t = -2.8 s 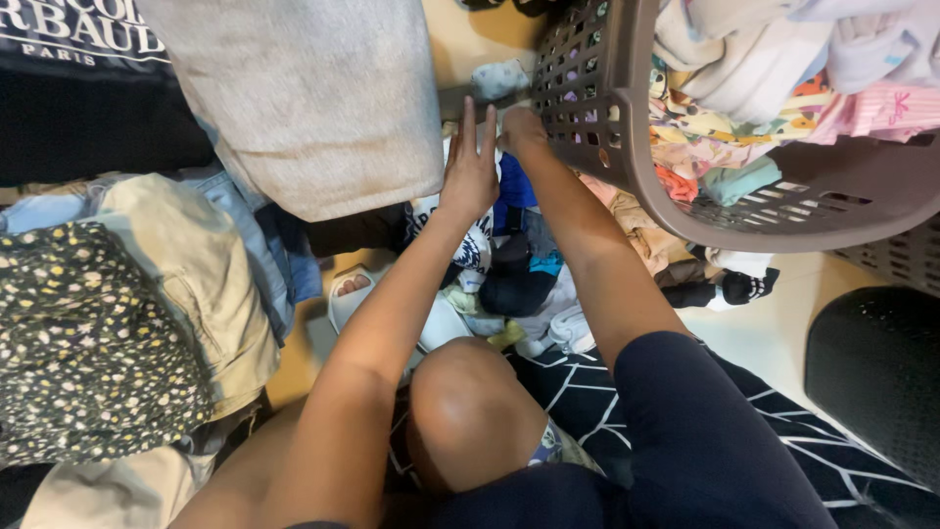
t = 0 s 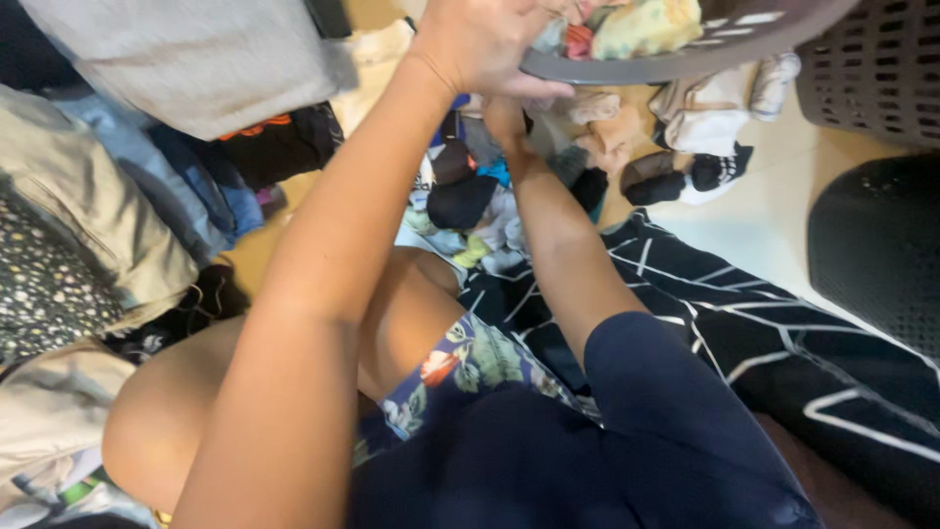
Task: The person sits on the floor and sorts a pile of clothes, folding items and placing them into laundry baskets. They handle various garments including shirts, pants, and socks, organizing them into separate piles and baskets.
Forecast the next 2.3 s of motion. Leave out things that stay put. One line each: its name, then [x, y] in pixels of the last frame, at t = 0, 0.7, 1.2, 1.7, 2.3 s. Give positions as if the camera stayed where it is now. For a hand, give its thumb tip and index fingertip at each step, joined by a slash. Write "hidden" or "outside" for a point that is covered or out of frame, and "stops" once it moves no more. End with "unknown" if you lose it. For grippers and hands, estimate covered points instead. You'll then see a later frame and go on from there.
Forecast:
brown laundry basket of folded clothes: [683, 32] [678, 37] [599, 60] [623, 13] outside
left hand: [559, 87]/[553, 16] [555, 87]/[522, 35] [555, 88]/[534, 90] unknown
right hand: [482, 91]/[487, 65] [481, 108]/[505, 80] [672, 122]/[715, 75] [618, 91]/[671, 87] [516, 73]/[538, 54]

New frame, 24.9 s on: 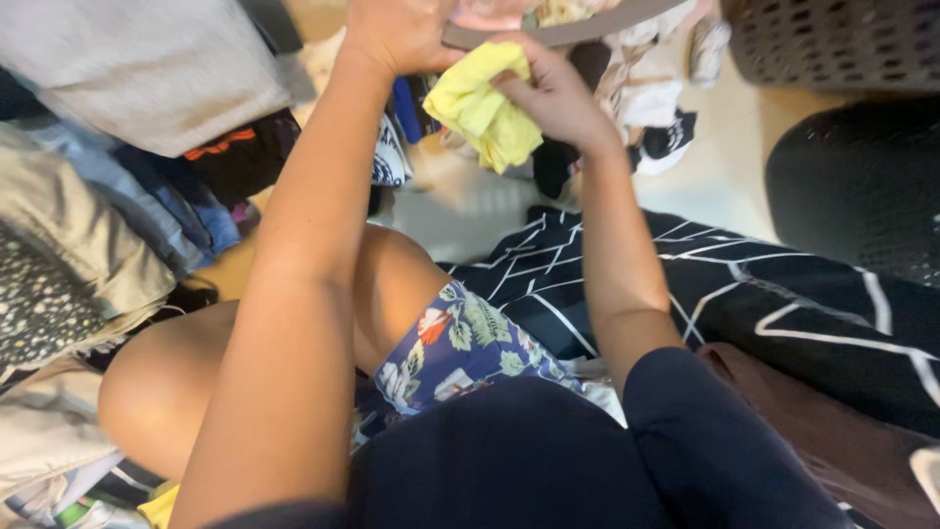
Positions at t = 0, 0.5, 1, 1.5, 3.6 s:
brown laundry basket of folded clothes: [566, 18] outside outside outside hidden
small yellow garment: [485, 106] [476, 167] [393, 288] [369, 273] [389, 283]
left hand: [480, 61]/[452, 5] [454, 139]/[425, 65] [393, 302]/[365, 297] [383, 284]/[355, 279] [358, 285]/[346, 281]
right hand: [498, 85]/[489, 59] [479, 173]/[463, 110] [391, 270]/[379, 249] [377, 288]/[364, 251] [405, 237]/[414, 242]

